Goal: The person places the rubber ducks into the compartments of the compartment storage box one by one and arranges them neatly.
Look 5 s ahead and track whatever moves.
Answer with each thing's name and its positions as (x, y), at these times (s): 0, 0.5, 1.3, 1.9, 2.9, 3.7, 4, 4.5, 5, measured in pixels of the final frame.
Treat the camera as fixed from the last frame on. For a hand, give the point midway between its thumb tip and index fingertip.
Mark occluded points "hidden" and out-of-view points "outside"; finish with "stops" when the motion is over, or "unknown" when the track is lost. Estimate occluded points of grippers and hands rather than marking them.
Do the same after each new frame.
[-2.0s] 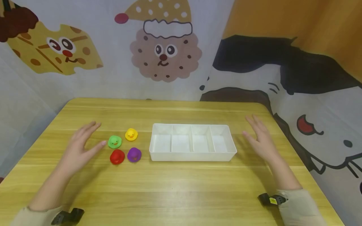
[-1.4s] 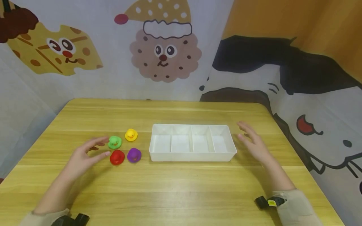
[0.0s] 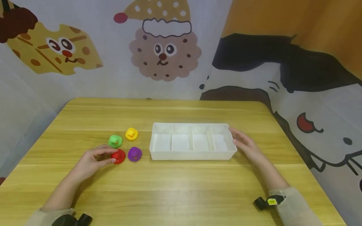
red rubber duck: (118, 156) (117, 155) (119, 148) (130, 141) (160, 134) (185, 132) (194, 131) (208, 131) (215, 131)
left hand: (117, 157) (116, 154) (118, 147) (130, 139) (160, 133) (187, 131) (198, 130) (212, 130) (219, 129)

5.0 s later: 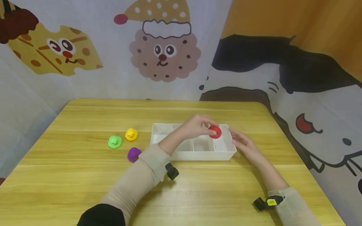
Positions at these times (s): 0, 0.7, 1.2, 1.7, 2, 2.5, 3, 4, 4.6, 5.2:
red rubber duck: (214, 132) (219, 135) (219, 138) (218, 139) stops
left hand: (219, 130) (223, 133) (223, 136) (223, 137) (224, 138) (223, 139) (224, 139) (223, 133) (218, 134) (202, 138)

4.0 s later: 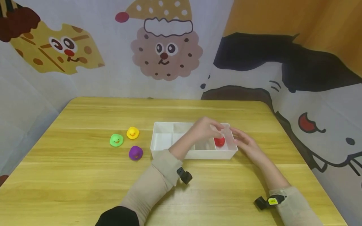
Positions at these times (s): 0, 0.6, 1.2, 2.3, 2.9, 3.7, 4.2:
left hand: (225, 132) (219, 132) (203, 136) (155, 144) (141, 150) (136, 154) (137, 154)

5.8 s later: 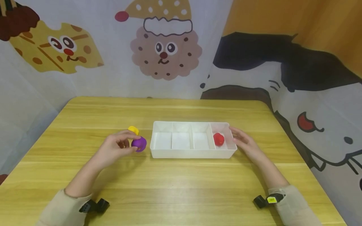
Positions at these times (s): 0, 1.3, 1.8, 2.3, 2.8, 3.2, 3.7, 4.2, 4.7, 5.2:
purple rubber duck: (139, 144) (173, 140) (187, 137) (197, 134) (199, 132) (200, 133) (200, 135) (201, 138) stops
left hand: (139, 145) (174, 141) (190, 137) (199, 134) (202, 132) (203, 132) (203, 135) (204, 137) stops

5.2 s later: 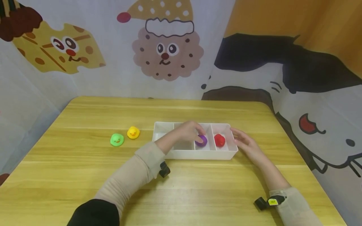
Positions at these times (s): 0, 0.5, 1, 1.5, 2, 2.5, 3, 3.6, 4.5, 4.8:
left hand: (206, 139) (204, 135) (197, 132) (184, 129) (166, 126) (146, 126) (130, 129) (117, 133) (117, 137) (118, 138)

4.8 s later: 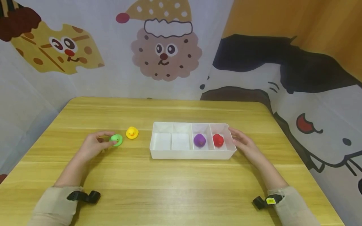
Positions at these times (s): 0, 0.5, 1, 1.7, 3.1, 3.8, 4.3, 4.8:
green rubber duck: (116, 140) (117, 140) (119, 136) (130, 134) (169, 131) (179, 134) (180, 137) (180, 140)
left hand: (116, 138) (117, 138) (118, 135) (131, 133) (172, 131) (182, 135) (183, 138) (183, 139)

